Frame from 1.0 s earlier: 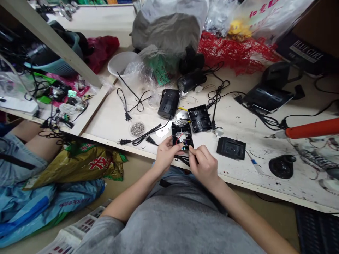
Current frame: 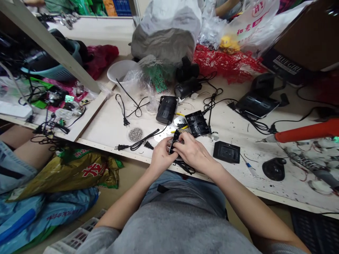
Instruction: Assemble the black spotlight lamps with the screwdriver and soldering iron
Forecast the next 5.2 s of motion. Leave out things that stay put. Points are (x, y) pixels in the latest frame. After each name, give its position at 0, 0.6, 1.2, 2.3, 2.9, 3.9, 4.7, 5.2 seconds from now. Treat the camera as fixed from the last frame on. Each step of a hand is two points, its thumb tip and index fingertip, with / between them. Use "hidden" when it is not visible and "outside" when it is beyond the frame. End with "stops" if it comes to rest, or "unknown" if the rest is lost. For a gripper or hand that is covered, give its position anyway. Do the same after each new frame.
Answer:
black lamp body with wiring and power cord: (175, 142) (179, 139) (186, 138) (191, 151) stops
black curved lamp cover: (198, 123) (198, 123) (198, 123) (199, 125) (194, 134) (182, 140) (181, 196) (227, 123)
left hand: (175, 151)/(174, 137) (176, 150)/(177, 150) (179, 145)/(175, 145) (191, 138)/(180, 125) (199, 140)/(188, 127) (189, 138)/(200, 140) unknown
right hand: (175, 147)/(176, 149) (182, 147)/(178, 148) (184, 146)/(176, 145) (215, 125)/(216, 132) (210, 134)/(211, 139) (180, 162)/(200, 126) (204, 199)/(165, 201) (223, 142)/(239, 108)

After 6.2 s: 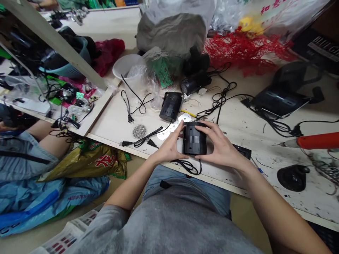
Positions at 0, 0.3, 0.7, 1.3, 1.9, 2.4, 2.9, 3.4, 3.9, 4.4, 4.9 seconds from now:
black curved lamp cover: (195, 138) (194, 139) (194, 139) (232, 127) (234, 125) (199, 138) (192, 140) (192, 140) (192, 140) (189, 138) (182, 136)
left hand: (191, 158)/(183, 119) (190, 158)/(183, 119) (190, 158)/(183, 120) (189, 158)/(185, 120) (189, 158)/(184, 120) (189, 158)/(184, 119) (191, 159)/(184, 120) (191, 158)/(184, 120) (189, 157)/(184, 120) (198, 143)/(175, 116) (182, 131)/(174, 116)
right hand: (195, 154)/(195, 126) (193, 156)/(192, 129) (194, 156)/(192, 129) (243, 137)/(227, 113) (252, 132)/(227, 114) (197, 154)/(199, 126) (192, 156)/(190, 130) (192, 155)/(190, 129) (192, 155)/(189, 130) (184, 156)/(191, 123) (177, 149)/(191, 132)

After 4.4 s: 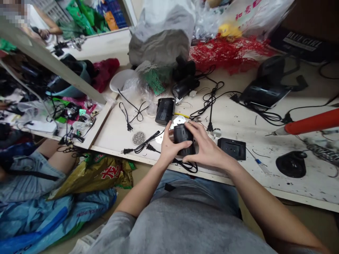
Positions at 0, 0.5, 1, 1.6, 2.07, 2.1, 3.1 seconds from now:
black lamp body with wiring and power cord: (182, 142) (175, 140) (177, 140) (188, 138) (195, 142) (195, 142) (198, 144)
black curved lamp cover: (184, 138) (177, 137) (179, 137) (190, 135) (195, 140) (196, 140) (198, 140)
left hand: (192, 141)/(170, 120) (175, 133)/(168, 120) (172, 127)/(174, 123) (200, 149)/(187, 132) (205, 151)/(193, 130) (205, 151)/(194, 130) (202, 154)/(195, 136)
right hand: (181, 156)/(183, 124) (174, 150)/(185, 132) (175, 150)/(185, 134) (209, 135)/(202, 129) (201, 121)/(192, 127) (202, 120)/(193, 127) outside

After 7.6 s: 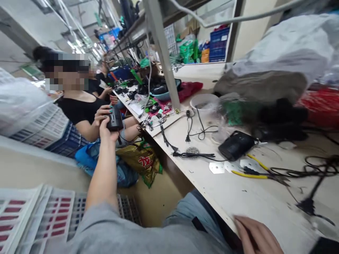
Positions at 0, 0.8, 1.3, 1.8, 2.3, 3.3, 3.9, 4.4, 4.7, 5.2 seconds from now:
black lamp body with wiring and power cord: (236, 149) (236, 149) (236, 149) (236, 149) (240, 144) (261, 210) (260, 208) (249, 201) (250, 201) (256, 205)
black curved lamp cover: (236, 145) (236, 145) (236, 145) (236, 145) (241, 142) (259, 208) (259, 206) (252, 199) (253, 199) (255, 203)
left hand: (108, 112)/(114, 112) (178, 177)/(182, 164) (187, 144)/(178, 125) (147, 86)/(139, 79) (247, 152)/(230, 133) (262, 228)/(247, 180) (263, 230)/(246, 191) (254, 217)/(240, 187) (258, 219)/(242, 187) (264, 231)/(249, 191)

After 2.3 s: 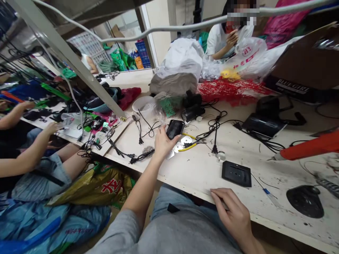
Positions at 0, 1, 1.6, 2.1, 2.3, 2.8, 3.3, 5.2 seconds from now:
black lamp body with wiring and power cord: (174, 131) (195, 168) (196, 168) (189, 167) (189, 167) (193, 167) (196, 169) (198, 168)
black curved lamp cover: (175, 128) (194, 168) (195, 167) (189, 164) (190, 164) (192, 166) (196, 166) (197, 165)
left hand: (178, 134)/(165, 125) (196, 180)/(180, 154) (199, 181)/(187, 161) (192, 176)/(183, 160) (194, 176)/(183, 160) (198, 181)/(187, 160) (200, 183)/(189, 161) (195, 184)/(196, 144)
right hand: (215, 193)/(210, 195) (194, 164)/(199, 148) (194, 164)/(200, 155) (184, 185)/(180, 187) (184, 186)/(178, 186) (204, 160)/(201, 158) (208, 156)/(204, 155) (194, 170)/(191, 152)

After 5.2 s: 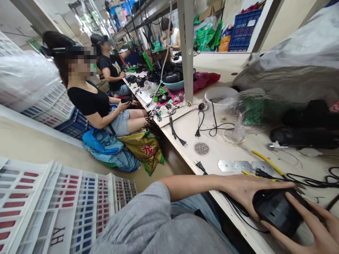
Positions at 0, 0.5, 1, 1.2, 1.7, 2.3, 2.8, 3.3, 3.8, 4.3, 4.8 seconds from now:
black lamp body with wiring and power cord: (275, 214) (270, 203) (275, 206) (274, 205) (271, 199) (276, 204) (281, 204) (279, 201) stops
black curved lamp cover: (279, 211) (280, 205) (283, 208) (282, 208) (311, 216) outside outside stops
left hand: (260, 227)/(296, 184) (265, 223)/(297, 187) (263, 221)/(296, 182) (264, 223)/(293, 180) (262, 221)/(289, 175) (258, 216)/(293, 181) (275, 218)/(284, 172) (273, 212)/(286, 175) (269, 215)/(288, 183) stops
right hand: (271, 213)/(292, 193) (266, 215)/(290, 192) (265, 214)/(289, 193) (265, 215)/(289, 194) (290, 229)/(321, 204) (325, 202)/outside (325, 223)/(308, 212) (300, 209)/(298, 208) (294, 209)/(293, 211) (300, 209)/(297, 214) (300, 208)/(299, 213)

